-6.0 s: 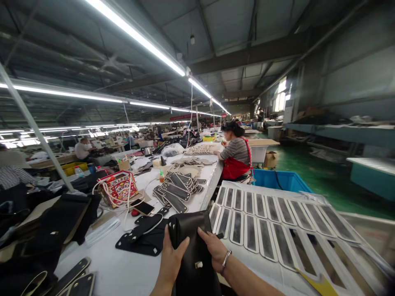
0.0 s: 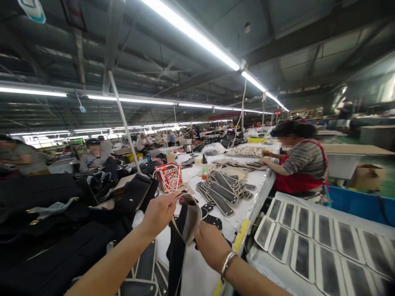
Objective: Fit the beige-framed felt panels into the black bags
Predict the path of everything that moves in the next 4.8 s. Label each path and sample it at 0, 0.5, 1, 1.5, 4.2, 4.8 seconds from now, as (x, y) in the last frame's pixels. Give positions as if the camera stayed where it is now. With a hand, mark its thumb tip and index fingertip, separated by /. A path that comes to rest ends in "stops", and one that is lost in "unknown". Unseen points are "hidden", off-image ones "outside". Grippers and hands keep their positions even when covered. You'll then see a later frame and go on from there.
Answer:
black bag with beige lining and metal clasp: (183, 237) (187, 234) (184, 238) (184, 224) (153, 233) (153, 233)
black bag with beige lining: hidden hidden hidden hidden (99, 262) (129, 256)
left hand: (175, 201)/(180, 192) (167, 209)/(175, 207) (175, 208)/(182, 200) (186, 239)/(175, 217) (107, 258)/(112, 254) (137, 249)/(134, 255)
right hand: (193, 228)/(191, 225) (209, 215)/(207, 221) (204, 244)/(202, 238) (188, 225)/(184, 226) unknown

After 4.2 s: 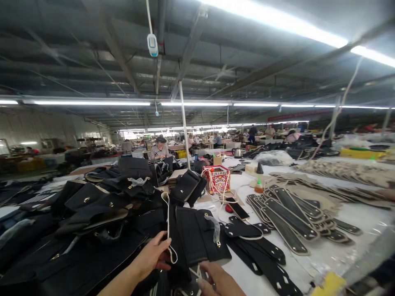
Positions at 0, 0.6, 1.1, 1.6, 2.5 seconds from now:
black bag with beige lining: (165, 234) (185, 242) (180, 255) (182, 254) (213, 247)
left hand: (172, 235)/(172, 232) (191, 239)/(187, 242) (191, 245)/(188, 241) (192, 227)/(194, 219) (222, 250)/(211, 215)

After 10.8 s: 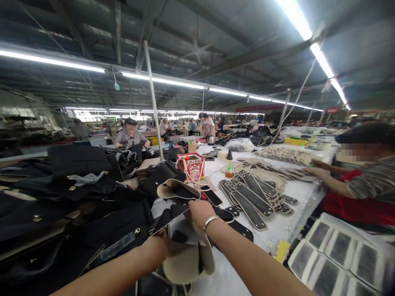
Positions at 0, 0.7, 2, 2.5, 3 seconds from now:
black bag with beige lining and metal clasp: (186, 238) (176, 228) (171, 211) (167, 216) (163, 221)
left hand: (174, 260)/(166, 262) (151, 234)/(159, 227) (169, 188)/(164, 190) unknown
right hand: (194, 208)/(191, 209) (194, 240)/(190, 230) (187, 205)/(193, 193) (181, 235)/(186, 215) (185, 245)/(190, 226)

